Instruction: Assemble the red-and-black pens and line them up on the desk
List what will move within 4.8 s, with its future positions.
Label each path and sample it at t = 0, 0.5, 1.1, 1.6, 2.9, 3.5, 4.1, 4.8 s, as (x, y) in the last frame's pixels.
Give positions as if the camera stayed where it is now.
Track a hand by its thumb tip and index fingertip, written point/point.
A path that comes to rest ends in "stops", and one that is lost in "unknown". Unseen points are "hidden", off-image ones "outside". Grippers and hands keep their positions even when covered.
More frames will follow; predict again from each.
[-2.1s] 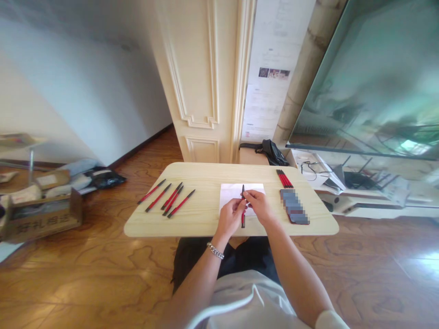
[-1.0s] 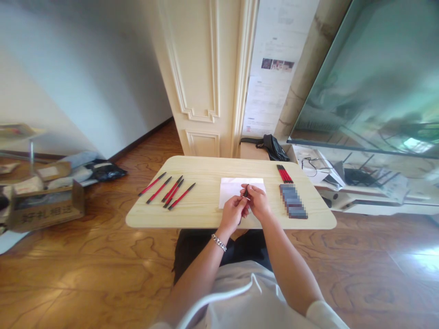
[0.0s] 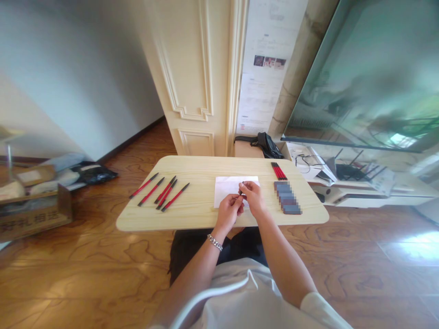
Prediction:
red pen barrel: (241, 203) (240, 202) (238, 205) (232, 207) (235, 212) (233, 217) (236, 221) (239, 218)
black pen tip section: (242, 192) (241, 191) (250, 172) hidden (239, 194) stops
thin pen ink refill: hidden hidden (241, 189) (231, 186) (235, 193) (233, 194) (247, 192) (246, 194)
left hand: (242, 197)/(243, 199) (243, 197)/(242, 196) (242, 198)/(242, 196) (234, 194)/(235, 194) (238, 200)/(239, 201) (237, 200)/(237, 202) (240, 206)/(241, 203) (242, 205)/(238, 200)
right hand: (243, 184)/(241, 185) (243, 184)/(241, 185) (251, 167)/(249, 167) (234, 192)/(234, 194) (244, 180)/(245, 186) (242, 190)/(243, 197) (245, 190)/(248, 196) (242, 202)/(240, 208)

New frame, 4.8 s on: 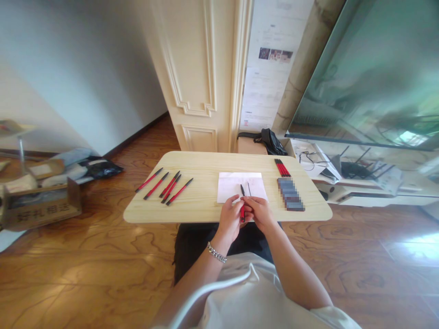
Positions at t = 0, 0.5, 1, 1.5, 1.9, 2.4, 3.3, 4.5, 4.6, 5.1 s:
red pen barrel: (242, 213) (246, 218) (245, 214) (244, 202) (257, 189) (257, 192) (254, 188) (239, 196) stops
left hand: (245, 200)/(241, 196) (249, 203)/(246, 198) (247, 201)/(244, 198) (244, 197)/(241, 194) (233, 197)/(233, 196) (225, 198)/(225, 196) (236, 199)/(237, 196) (243, 198)/(245, 195) (244, 198)/(246, 196) (245, 201)/(248, 198)
right hand: (245, 198)/(243, 203) (251, 190)/(251, 188) (253, 187)/(252, 187) (248, 208)/(249, 207) (259, 193)/(260, 193) (266, 189)/(265, 193) (254, 189)/(252, 193) (252, 185)/(250, 184) (250, 185)/(247, 182) (245, 193)/(243, 190)

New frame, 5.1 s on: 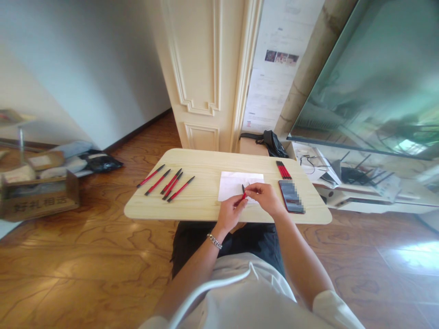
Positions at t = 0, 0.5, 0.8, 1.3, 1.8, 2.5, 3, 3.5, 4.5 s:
thin pen ink refill: (250, 191) (250, 191) (250, 191) (250, 186) (251, 179) (245, 186) (243, 185) stops
right hand: (247, 193)/(245, 191) (250, 196)/(246, 193) (255, 188)/(253, 188) (253, 187)/(253, 188) (254, 173)/(253, 172) (246, 188)/(245, 190) (247, 188)/(245, 187) (245, 188)/(244, 188) (248, 191)/(246, 189)

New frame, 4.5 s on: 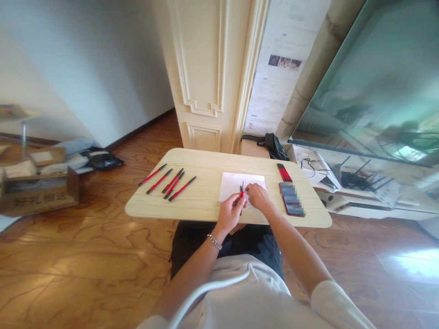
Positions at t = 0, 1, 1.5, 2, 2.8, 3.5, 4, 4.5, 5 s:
black pen tip section: (241, 189) (241, 189) (241, 189) (241, 189) (247, 186) (247, 173) (245, 188) (245, 190) (246, 192)
right hand: (248, 192)/(246, 191) (248, 172)/(247, 171) (246, 175)/(245, 174) (246, 180)/(244, 178) (244, 180)/(246, 181) (249, 171)/(251, 166) (245, 181)/(246, 180) (248, 183)/(247, 181) (245, 183)/(246, 186)

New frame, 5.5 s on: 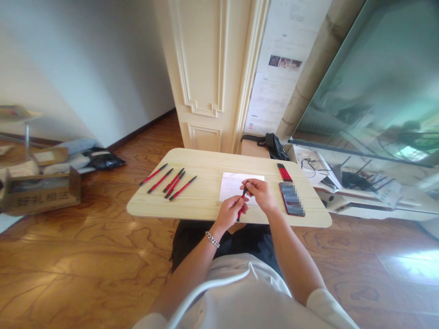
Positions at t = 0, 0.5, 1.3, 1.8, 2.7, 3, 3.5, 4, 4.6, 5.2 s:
red pen barrel: (241, 205) (243, 201) (243, 205) (242, 205) (244, 202) (244, 200) (240, 197) (246, 192) (269, 195) (269, 194)
black pen tip section: (245, 190) (247, 192) (247, 191) (245, 191) (246, 193) (246, 192) (224, 186) (226, 191) (256, 204) (256, 204)
left hand: (244, 198)/(249, 202) (248, 201)/(248, 203) (247, 200)/(248, 203) (246, 199)/(248, 203) (247, 201)/(248, 204) (247, 201)/(247, 204) (236, 190)/(236, 191) (243, 194)/(243, 191) (234, 199)/(236, 196) (234, 200)/(238, 198)
right hand: (247, 184)/(243, 184) (246, 185)/(248, 188) (246, 187)/(246, 188) (249, 185)/(243, 187) (246, 187)/(245, 189) (246, 187)/(244, 189) (250, 199)/(251, 196) (261, 189)/(257, 188) (276, 183)/(272, 187) (279, 183)/(272, 186)

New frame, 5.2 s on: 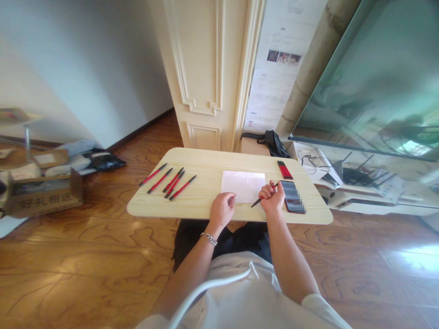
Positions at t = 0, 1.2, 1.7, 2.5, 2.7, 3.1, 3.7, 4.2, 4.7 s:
red pen barrel: (269, 192) (259, 186) (256, 187) (270, 186) (275, 188) (274, 186) (254, 197) (253, 202) (277, 171)
black pen tip section: (257, 202) (244, 188) (243, 189) (260, 197) (262, 196) (260, 198) (240, 203) (238, 186) (271, 161)
left hand: (234, 199)/(238, 196) (236, 201)/(242, 200) (236, 202)/(242, 200) (235, 202)/(242, 199) (235, 202)/(242, 200) (236, 201)/(241, 200) (250, 201)/(251, 198) (245, 185)/(247, 193) (240, 191)/(239, 190)
right hand: (279, 181)/(273, 184) (247, 185)/(246, 186) (245, 189)/(244, 191) (278, 175)/(269, 178) (289, 176)/(275, 187) (286, 176)/(275, 180) (263, 187)/(260, 191) (257, 209)/(255, 204) (278, 174)/(277, 174)

